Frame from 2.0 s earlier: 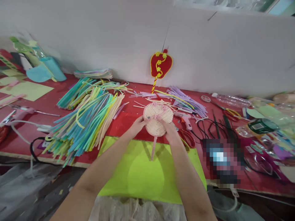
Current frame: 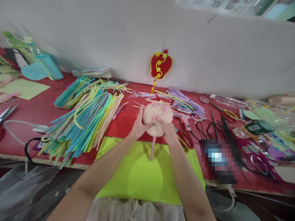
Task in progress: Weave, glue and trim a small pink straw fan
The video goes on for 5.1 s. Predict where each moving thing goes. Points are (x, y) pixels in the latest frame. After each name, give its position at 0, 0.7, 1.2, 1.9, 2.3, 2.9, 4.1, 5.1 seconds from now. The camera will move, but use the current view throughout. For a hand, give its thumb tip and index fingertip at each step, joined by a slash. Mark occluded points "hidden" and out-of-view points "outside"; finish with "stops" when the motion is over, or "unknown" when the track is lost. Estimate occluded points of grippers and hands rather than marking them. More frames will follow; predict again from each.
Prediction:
small round pink fan: (157, 120) (157, 120) (154, 118) (154, 119) (152, 118) stops
left hand: (155, 124)/(143, 105) (153, 122)/(150, 116) (150, 120)/(147, 113) (151, 120)/(148, 113) (150, 119)/(148, 113) (148, 119)/(148, 115) stops
right hand: (157, 119)/(159, 115) (157, 119)/(158, 114) (158, 119)/(160, 114) (159, 119)/(169, 109) (159, 120)/(162, 117) (151, 123)/(151, 119) (149, 124)/(151, 121) (151, 124)/(149, 124)

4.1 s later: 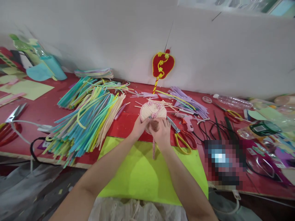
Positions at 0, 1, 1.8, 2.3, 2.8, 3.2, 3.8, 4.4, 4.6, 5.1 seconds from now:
right hand: (151, 124)/(153, 122) (153, 124)/(151, 124) (150, 126)/(149, 125) (152, 126)/(150, 127) (151, 125)/(149, 127) (151, 125)/(151, 124) (151, 125)/(150, 124) (155, 122)/(167, 110) (150, 125)/(164, 110) (152, 123)/(151, 122)

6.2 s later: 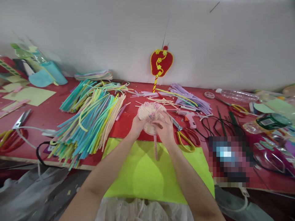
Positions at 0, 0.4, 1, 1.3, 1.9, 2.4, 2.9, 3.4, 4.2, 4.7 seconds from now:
right hand: (153, 123)/(152, 123) (154, 123)/(152, 123) (154, 123)/(152, 124) (154, 123)/(151, 124) (153, 124)/(152, 123) (152, 123)/(152, 124) (151, 122)/(168, 109) (153, 121)/(170, 108) stops

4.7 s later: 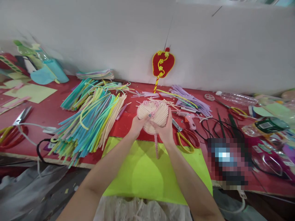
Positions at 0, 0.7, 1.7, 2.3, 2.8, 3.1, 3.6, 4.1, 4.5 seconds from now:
small round pink fan: (153, 118) (153, 119) (154, 121) (154, 126) stops
long pink pipe cleaner: hidden hidden hidden hidden hidden hidden (174, 122) (175, 116) (178, 115)
left hand: (150, 117)/(148, 113) (150, 116)/(148, 113) (151, 121)/(148, 118) (144, 121)/(141, 116) (145, 105)/(147, 106) (147, 101)/(149, 102) (158, 125)/(161, 124) (151, 121)/(151, 119) (146, 114)/(147, 114)
right hand: (152, 122)/(169, 108) (152, 123)/(169, 108) (162, 119)/(171, 110) (167, 121)/(165, 117) (167, 121)/(164, 118) (167, 120)/(165, 117) (165, 118)/(160, 117) (170, 115)/(165, 116) (172, 114)/(167, 115)

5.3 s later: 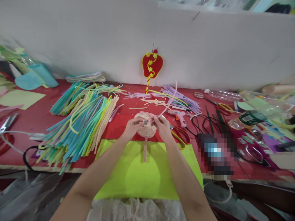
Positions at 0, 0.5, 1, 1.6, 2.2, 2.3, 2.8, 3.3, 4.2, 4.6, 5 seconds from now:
long pink pipe cleaner: (167, 108) (171, 107) (168, 111) (162, 111) (156, 105) (161, 105) (165, 107) (170, 113) (168, 132) (179, 132) (179, 125)
left hand: (146, 122)/(146, 122) (143, 121)/(144, 121) (145, 123)/(144, 123) (145, 125)/(145, 124) (150, 130)/(149, 131) (149, 128)/(147, 129) (148, 127)/(146, 126) (141, 122)/(138, 122) (141, 117)/(141, 121) stops
right hand: (155, 117)/(153, 119) (155, 117)/(152, 122) (156, 116)/(153, 118) (155, 118)/(154, 122) (152, 121)/(153, 125) (153, 120)/(153, 124) (154, 118)/(153, 122) (151, 121)/(148, 124) (147, 124)/(143, 123) stops

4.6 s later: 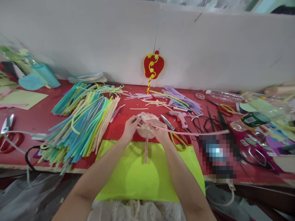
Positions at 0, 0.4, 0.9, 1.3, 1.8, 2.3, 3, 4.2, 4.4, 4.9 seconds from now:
long pink pipe cleaner: (180, 133) (181, 126) (182, 126) (174, 122) (167, 111) (158, 100) (157, 101) (164, 112) (164, 114) (175, 110)
left hand: (141, 118)/(141, 122) (142, 120)/(141, 124) (142, 119)/(141, 123) (140, 119)/(140, 120) (145, 123)/(145, 124) (148, 128)/(148, 128) (148, 130)/(146, 129) (145, 123)/(146, 120) (147, 124)/(147, 119) (146, 122)/(146, 122)
right hand: (147, 125)/(144, 123) (146, 127)/(143, 125) (147, 126)/(144, 124) (149, 123)/(147, 124) (151, 122)/(151, 125) (150, 123)/(151, 126) (149, 123)/(150, 127) (153, 120)/(151, 123) stops

